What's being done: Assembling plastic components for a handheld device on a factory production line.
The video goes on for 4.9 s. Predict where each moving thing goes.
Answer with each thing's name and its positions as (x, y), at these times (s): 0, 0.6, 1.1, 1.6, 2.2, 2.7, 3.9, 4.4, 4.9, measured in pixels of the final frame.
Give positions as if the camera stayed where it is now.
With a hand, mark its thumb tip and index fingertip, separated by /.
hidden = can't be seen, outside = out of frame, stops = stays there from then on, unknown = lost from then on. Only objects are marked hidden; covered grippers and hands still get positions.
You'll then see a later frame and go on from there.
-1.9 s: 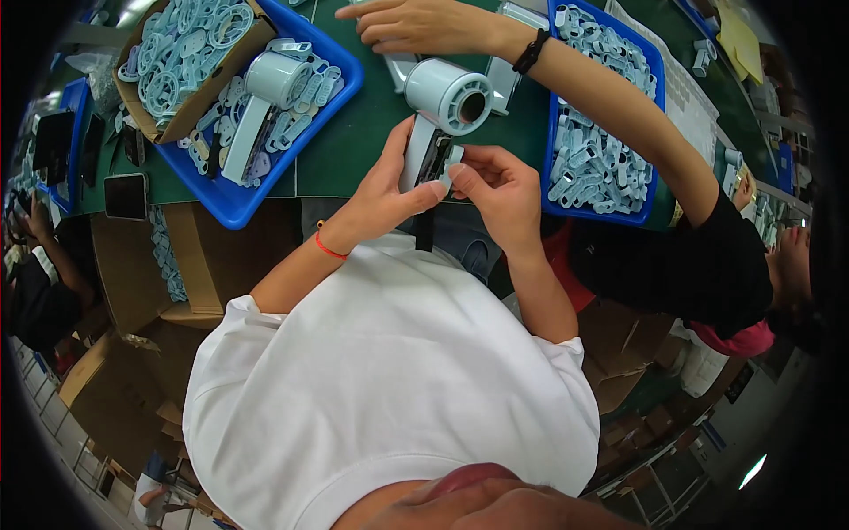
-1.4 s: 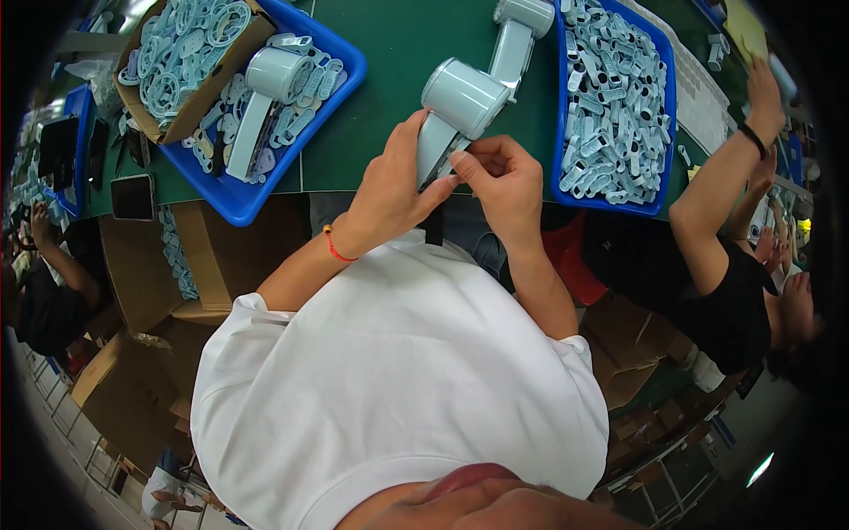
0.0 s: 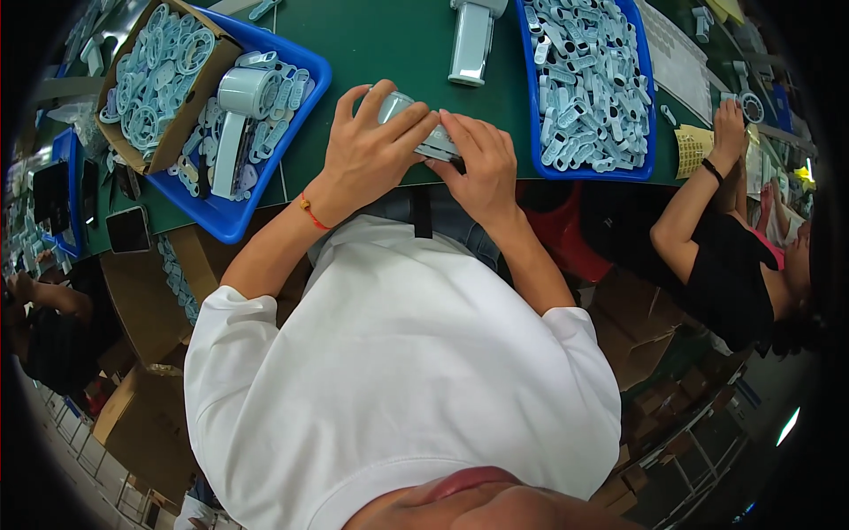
light blue handheld fan: (419, 127) (417, 131) (443, 13) outside outside hidden hidden hidden hidden
light blue handheld fan: (474, 29) (474, 29) (474, 29) (474, 29) (474, 29) (476, 12) (425, 152) (426, 147) (428, 133)
left hand: (417, 152)/(434, 117) (422, 150)/(432, 115) (450, 68)/(427, 29) outside outside (500, 85)/(475, 54) (418, 174)/(434, 130) (428, 162)/(433, 126) (422, 149)/(418, 106)
right hand: (436, 161)/(442, 115) (433, 155)/(447, 116) (482, 137)/(487, 89) (545, 145)/(545, 113) (560, 147)/(565, 128) (550, 152)/(562, 130) (446, 174)/(442, 127) (446, 164)/(445, 127) (447, 167)/(450, 120)

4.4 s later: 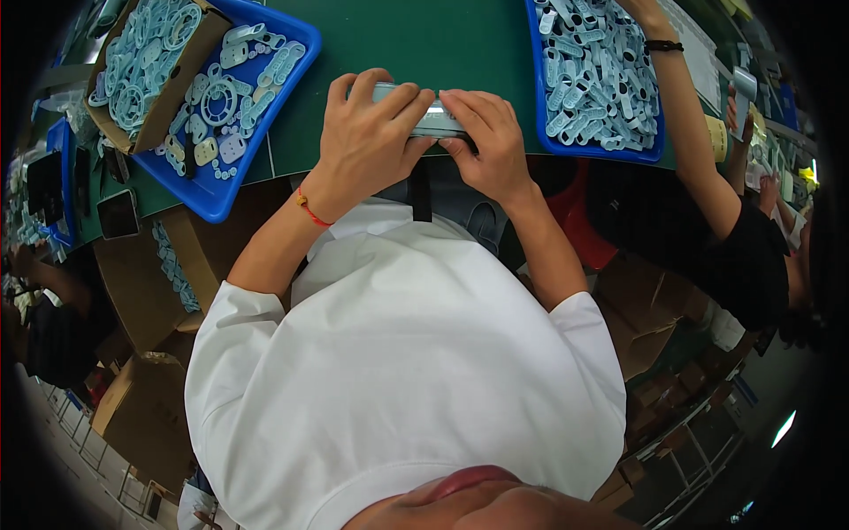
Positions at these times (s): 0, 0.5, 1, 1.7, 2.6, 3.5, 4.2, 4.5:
light blue handheld fan: (422, 114) (423, 98) (424, 80) (436, 76) (464, 73) (418, 81) stops
small light blue cover plate: hidden (434, 121) (431, 115) (443, 109) (458, 113) hidden hidden hidden
left hand: (425, 135)/(430, 95) (419, 119)/(414, 73) (439, 133)/(433, 87) (453, 169)/(412, 66) (449, 147)/(428, 53) (422, 120)/(440, 71) (428, 107)/(439, 67) (426, 110)/(437, 71)
right hand: (445, 138)/(444, 97) (446, 140)/(449, 89) (439, 145)/(465, 79) (431, 137)/(429, 91) (418, 129)/(433, 52) (450, 121)/(451, 70) (448, 106)/(456, 72) (449, 110)/(455, 73)

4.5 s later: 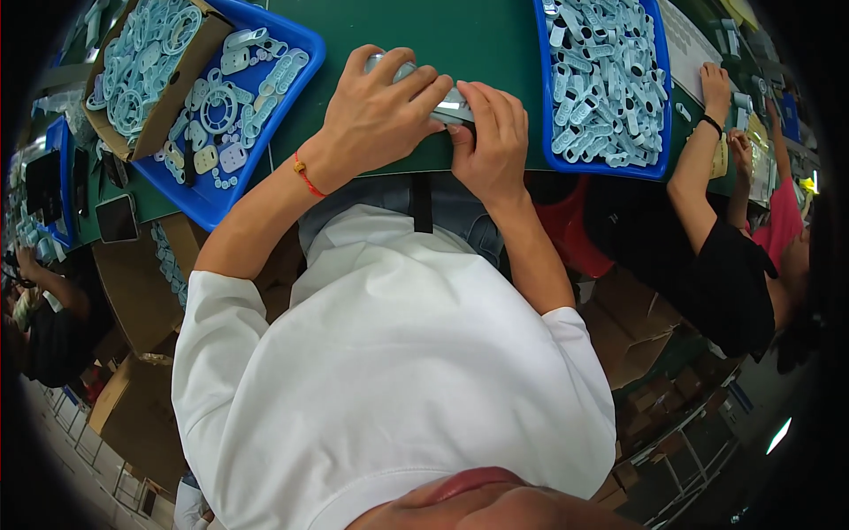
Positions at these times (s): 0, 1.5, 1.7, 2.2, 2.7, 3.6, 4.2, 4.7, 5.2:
light blue handheld fan: hidden hidden outside (361, 45) (373, 63) (424, 68) (432, 70) (478, 84) (411, 101)
small light blue cover plate: hidden hidden hidden (476, 103) (447, 118) (440, 104) (436, 107) hidden hidden
left hand: (431, 119)/(443, 81) outside unknown
right hand: (453, 120)/(462, 83) (548, 89)/(551, 62) (546, 85)/(558, 64) (481, 111)/(477, 90) (467, 130)/(454, 109) (439, 110)/(450, 95) (436, 100)/(443, 101) (452, 137)/(470, 82) (425, 123)/(425, 79)

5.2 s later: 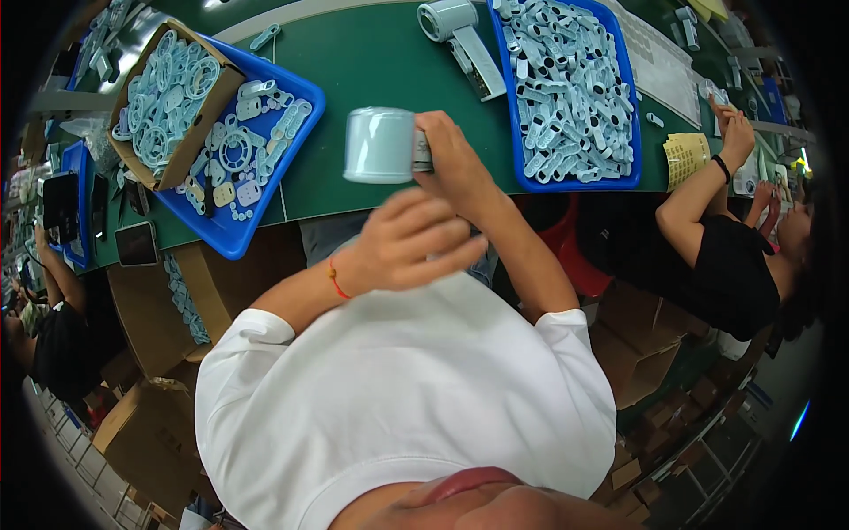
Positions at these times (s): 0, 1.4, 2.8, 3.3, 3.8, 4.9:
light blue handheld fan: (395, 146) (429, 35) outside outside outside (506, 146)
small light blue cover plate: hidden (410, 65) outside outside hidden hidden
left hand: (448, 234)/(471, 225) (439, 68)/(411, 33) (367, 27)/(322, 20) outside outside outside
right hand: (412, 163)/(409, 124) (437, 153)/(450, 91) (554, 111)/(551, 93) (557, 131)/(557, 105) (538, 106)/(547, 73) (517, 202)/(521, 151)

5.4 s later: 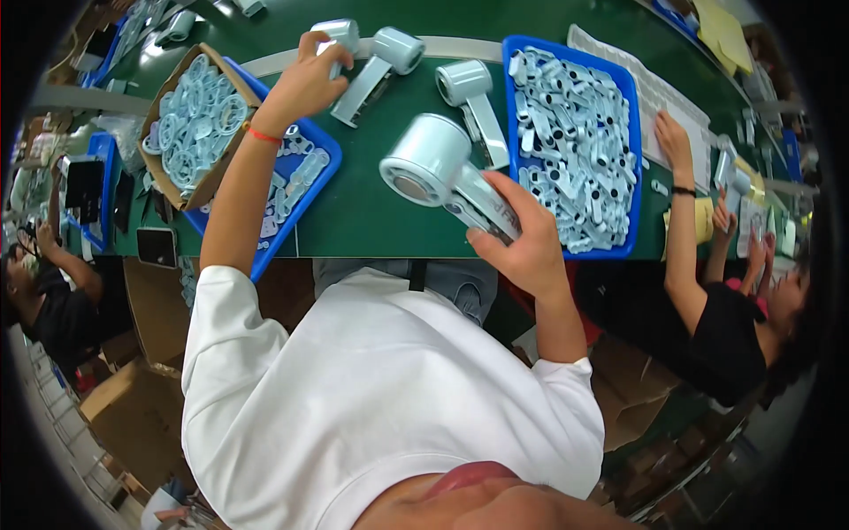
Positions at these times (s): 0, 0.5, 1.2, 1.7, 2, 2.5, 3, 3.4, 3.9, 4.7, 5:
light blue handheld fan: (454, 180) (424, 220) (422, 219) (422, 218) (421, 218) (422, 220) (430, 219) (450, 196) (448, 202) (443, 203) (434, 217)
light blue handheld fan: (333, 48) (312, 127) stops
left hand: (334, 80)/(342, 60) (418, 242)/(433, 210) (423, 234)/(432, 205) (420, 223)/(427, 202) (425, 224)/(431, 199) (425, 232)/(429, 203) (422, 225)/(429, 201) (443, 255)/(415, 169) (438, 255)/(428, 189) (438, 246)/(426, 201) (412, 248)/(418, 201)
right hand: (475, 238)/(486, 178) (445, 247)/(446, 200) (441, 235)/(445, 204) (441, 232)/(443, 202) (444, 232)/(446, 200) (441, 238)/(444, 206) (445, 229)/(448, 200) (455, 228)/(453, 190) (456, 229)/(451, 194) (451, 224)/(457, 224) (433, 254)/(478, 216)

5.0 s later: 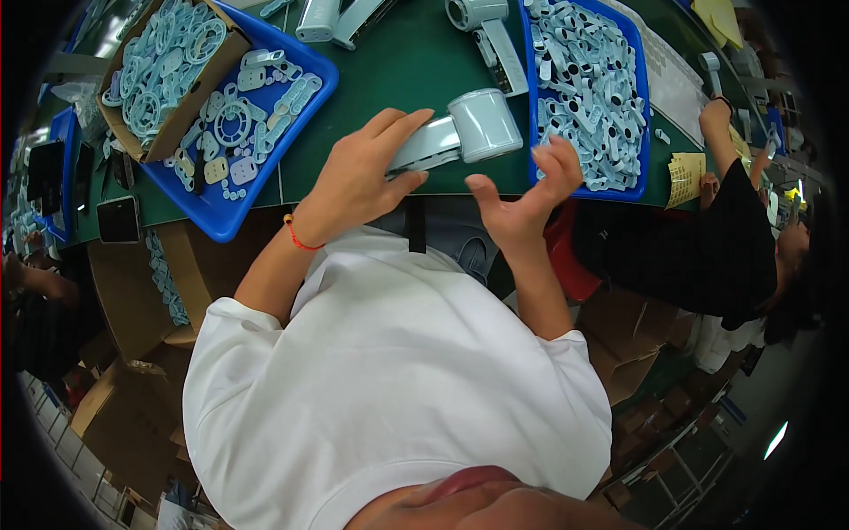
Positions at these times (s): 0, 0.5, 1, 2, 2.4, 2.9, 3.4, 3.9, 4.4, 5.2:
light blue handheld fan: (454, 136) (429, 157) (433, 163) (440, 107) (492, 118) (484, 152) (516, 152) (506, 141) (471, 159) (424, 144)
light blue handheld fan: hidden hidden hidden hidden hidden outside outside (414, 42) (405, 53) (405, 53)
small light blue cover plate: hidden hidden hidden hidden hidden hidden hidden (518, 171) (479, 193) hidden
left hand: (422, 179)/(429, 123) (417, 177)/(422, 136) (415, 185)/(418, 138) (432, 169)/(405, 102) (447, 170)/(465, 104) outside outside (418, 85)/(400, 30) (460, 185)/(427, 92) (421, 176)/(447, 131)
right hand: (453, 180)/(507, 134) (437, 177)/(430, 130) (449, 171)/(431, 127) (435, 132)/(442, 122) (473, 140)/(480, 110) (456, 148)/(466, 124) (473, 154)/(477, 139) (511, 202)/(475, 153) (504, 225)/(453, 158) (445, 182)/(449, 142)

